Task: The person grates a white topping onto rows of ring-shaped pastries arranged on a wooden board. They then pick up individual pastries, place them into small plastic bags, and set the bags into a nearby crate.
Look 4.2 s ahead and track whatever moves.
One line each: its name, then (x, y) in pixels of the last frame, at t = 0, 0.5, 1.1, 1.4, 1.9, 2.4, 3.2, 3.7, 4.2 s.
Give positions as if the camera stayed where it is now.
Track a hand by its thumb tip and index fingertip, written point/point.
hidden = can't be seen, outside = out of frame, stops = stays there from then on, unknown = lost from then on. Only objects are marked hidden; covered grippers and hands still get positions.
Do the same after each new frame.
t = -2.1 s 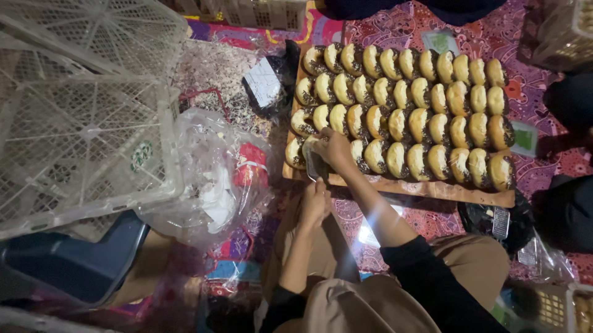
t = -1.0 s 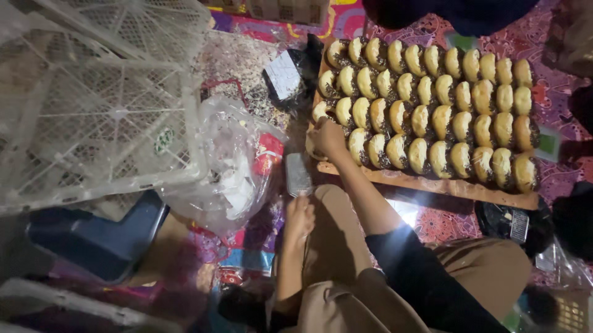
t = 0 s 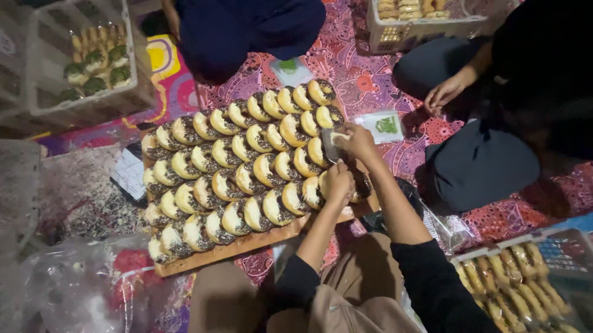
small metal hand grater: (332, 145) (333, 151) (318, 153) (318, 158) (302, 162) (301, 170) (282, 166) (282, 169) (285, 176)
chunk of white cheese: (339, 137) (337, 138) (324, 145) (320, 144) (307, 156) (303, 150) (286, 159) (287, 161) (288, 154)
left hand: (341, 161)/(346, 173) (341, 165)/(345, 179) (325, 169)/(330, 180) (325, 174)/(330, 189) (309, 177)/(314, 190) (310, 186)/(314, 198) (291, 182)/(296, 192) (292, 183)/(296, 196) (294, 192)/(298, 204)
right hand: (335, 139)/(342, 132) (332, 140)/(338, 133) (319, 150)/(328, 144) (317, 147)/(323, 143) (305, 161)/(313, 152) (303, 157)/(310, 153) (285, 168)/(290, 154) (283, 165)/(292, 159) (284, 160)/(294, 156)

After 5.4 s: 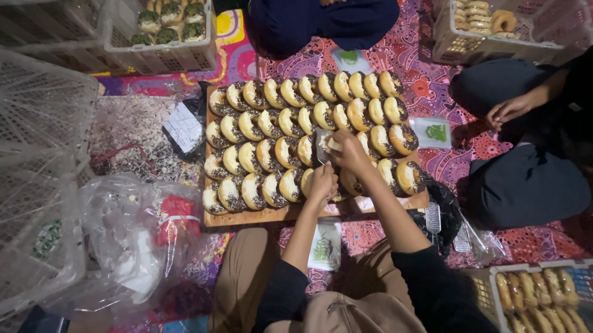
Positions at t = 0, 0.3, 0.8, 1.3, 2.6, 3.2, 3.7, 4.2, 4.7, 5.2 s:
small metal hand grater: (324, 146) (326, 147) (319, 174) (328, 172) (328, 147) (327, 150) (328, 156) (304, 154) (304, 153) (302, 164)
chunk of white cheese: (333, 144) (342, 145) (368, 212) (367, 207) stops
small broken-off bit of white cheese: hidden (327, 143) (319, 169) (328, 167) (328, 144) (324, 139) (323, 138) (318, 131) (304, 150) (301, 140)
left hand: (329, 163)/(334, 173) (329, 163)/(333, 176) (318, 190)/(322, 204) (326, 189)/(331, 202) (330, 161)/(335, 172) (331, 165)/(333, 178) (332, 173)/(334, 185) (306, 170)/(310, 183) (308, 170)/(312, 182) (305, 182)/(308, 195)
right hand: (332, 152)/(330, 141) (329, 149)/(330, 136) (367, 215)/(372, 203) (355, 194)/(357, 181) (339, 151)/(327, 143) (334, 147)/(324, 137) (332, 142)/(327, 134) (324, 133)/(322, 127) (312, 152)/(306, 148) (309, 141)/(306, 136)

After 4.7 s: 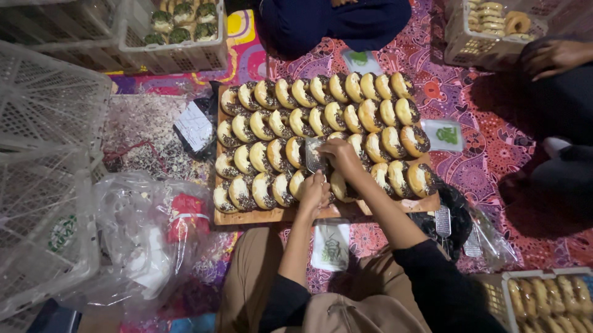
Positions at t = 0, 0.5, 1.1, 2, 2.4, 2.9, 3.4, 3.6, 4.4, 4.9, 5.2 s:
small metal hand grater: (316, 154) (313, 165) (296, 158) (277, 156) (280, 166) (252, 171) (277, 164) stops
small broken-off bit of white cheese: (316, 152) (312, 142) (295, 154) hidden hidden hidden hidden hidden hidden hidden hidden
left hand: (319, 171)/(324, 184) (316, 183)/(319, 196) (302, 175)/(306, 187) (285, 173)/(291, 184) (286, 183)/(291, 194) (257, 185)/(263, 199) (285, 181)/(290, 192) (284, 180)/(290, 191) (283, 181)/(288, 193) stops
right hand: (324, 154)/(318, 150) (321, 143)/(318, 138) (306, 156)/(298, 151) (290, 156)/(279, 154) (285, 146)/(278, 142) (271, 143)/(269, 137) (289, 161)/(278, 155) (290, 163)/(277, 158) (281, 157)/(276, 154) stops

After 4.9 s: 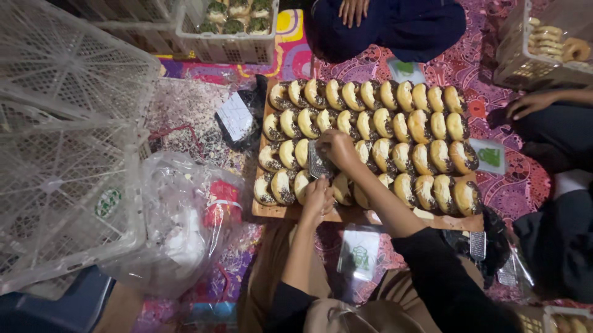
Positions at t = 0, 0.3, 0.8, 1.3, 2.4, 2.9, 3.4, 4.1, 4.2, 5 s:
small metal hand grater: (320, 161) (320, 158) (320, 160) hidden (269, 168) (298, 173) (327, 178) (348, 270) (349, 278) (350, 261)
left hand: (323, 175)/(326, 189) (323, 175)/(326, 188) (322, 173)/(325, 186) (219, 152)/(216, 148) outside outside outside (82, 254)/(81, 213) (135, 260)/(133, 216) (568, 297)/(559, 238)
right hand: (324, 150)/(320, 147) (325, 149)/(320, 146) (328, 150)/(320, 148) (418, 154)/(421, 136) (279, 186)/(282, 192) unknown

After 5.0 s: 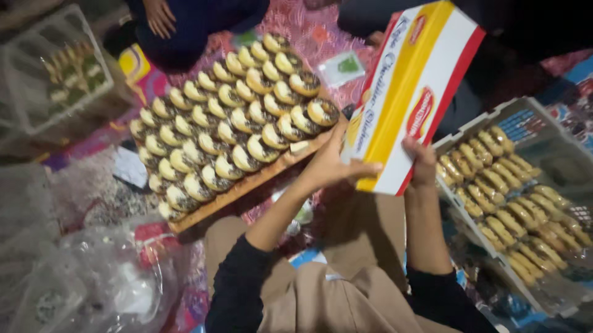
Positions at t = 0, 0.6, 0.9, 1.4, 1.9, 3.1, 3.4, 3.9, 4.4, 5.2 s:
small metal hand grater: (288, 237) (288, 227) (281, 216) (276, 234) (209, 226) (161, 206) (181, 160) (181, 164) (186, 173) (168, 185)
chunk of white cheese: (299, 147) (299, 147) (299, 147) (305, 156) (287, 167) (237, 182) (181, 145) (183, 159) (180, 155) (168, 169)
red, white and yellow cheddar cheese box: (410, 97) (464, 80) (473, 55) hidden hidden hidden hidden hidden hidden hidden
left hand: (370, 168)/(354, 125) (313, 227)/(284, 241) (295, 229)/(289, 232) (280, 261)/(288, 268) (220, 261)/(232, 255) (177, 230)/(191, 231) (195, 176)/(205, 178) (194, 176)/(204, 179) (201, 187)/(211, 194) (185, 198)/(191, 204)
right hand: (407, 142)/(396, 120) (485, 86)/(470, 74) (477, 113)/(496, 100) (302, 160)/(305, 147) (293, 171)/(285, 166) (234, 188)/(229, 174) (181, 155)/(175, 142) (185, 162)/(183, 156) (180, 158)/(180, 153) (166, 173)/(164, 168)

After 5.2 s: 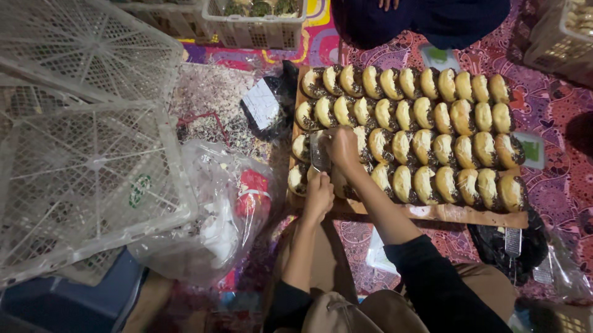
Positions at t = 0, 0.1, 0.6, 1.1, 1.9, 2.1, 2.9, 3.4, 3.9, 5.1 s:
small metal hand grater: (321, 152) (317, 161) (299, 147) (290, 160) (435, 110) (493, 102) (503, 111) (502, 130) (493, 111) (465, 115)
chunk of white cheese: (325, 135) (319, 134) hidden hidden (511, 168) (560, 135) (515, 107) (513, 103) (500, 107) (468, 105)
left hand: (326, 174)/(329, 184) (320, 185)/(325, 193) (302, 166)/(306, 172) (292, 184)/(296, 192) (426, 140)/(428, 148) (484, 127)/(487, 140) (501, 131)/(501, 140) (493, 151)/(497, 160) (490, 130)/(492, 140) (462, 136)/(463, 144)
right hand: (323, 138)/(325, 133) (323, 137)/(323, 131) (303, 144)/(306, 143) (302, 132)/(301, 130) (521, 175)/(519, 171) (563, 143)/(563, 135) (517, 115)/(522, 102) (520, 102)/(523, 95) (500, 114)/(502, 103) (471, 112)/(476, 103)

